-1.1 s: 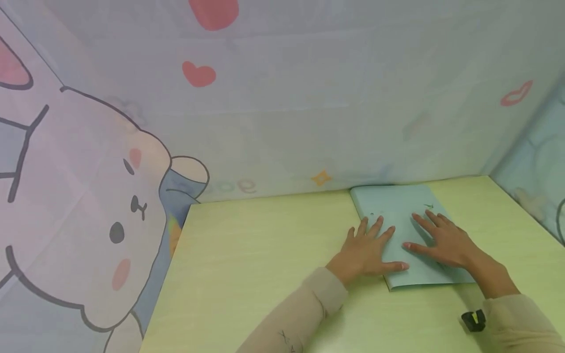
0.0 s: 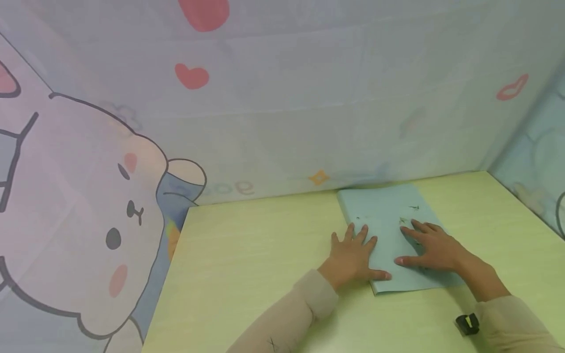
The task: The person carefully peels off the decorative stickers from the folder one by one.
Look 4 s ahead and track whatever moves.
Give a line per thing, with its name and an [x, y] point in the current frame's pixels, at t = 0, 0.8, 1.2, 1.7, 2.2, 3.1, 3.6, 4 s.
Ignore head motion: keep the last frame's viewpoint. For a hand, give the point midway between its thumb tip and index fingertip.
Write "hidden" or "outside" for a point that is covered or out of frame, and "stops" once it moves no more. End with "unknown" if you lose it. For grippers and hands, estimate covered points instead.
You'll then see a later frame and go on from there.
light blue folder: [395, 238] [358, 248] [345, 252] [328, 254] [318, 257] stops
left hand: [374, 251] [340, 265] [328, 267] [306, 270] [295, 273] [316, 230] [316, 239] [317, 240]
right hand: [391, 240] [358, 251] [345, 253] [332, 260] [323, 265] [337, 227] stops

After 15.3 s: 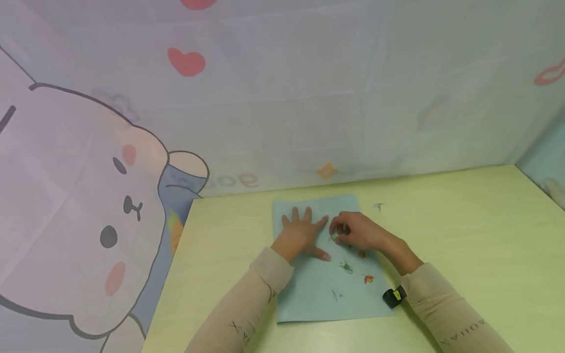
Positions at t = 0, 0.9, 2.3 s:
right hand: [328, 233] [330, 232] [335, 223]

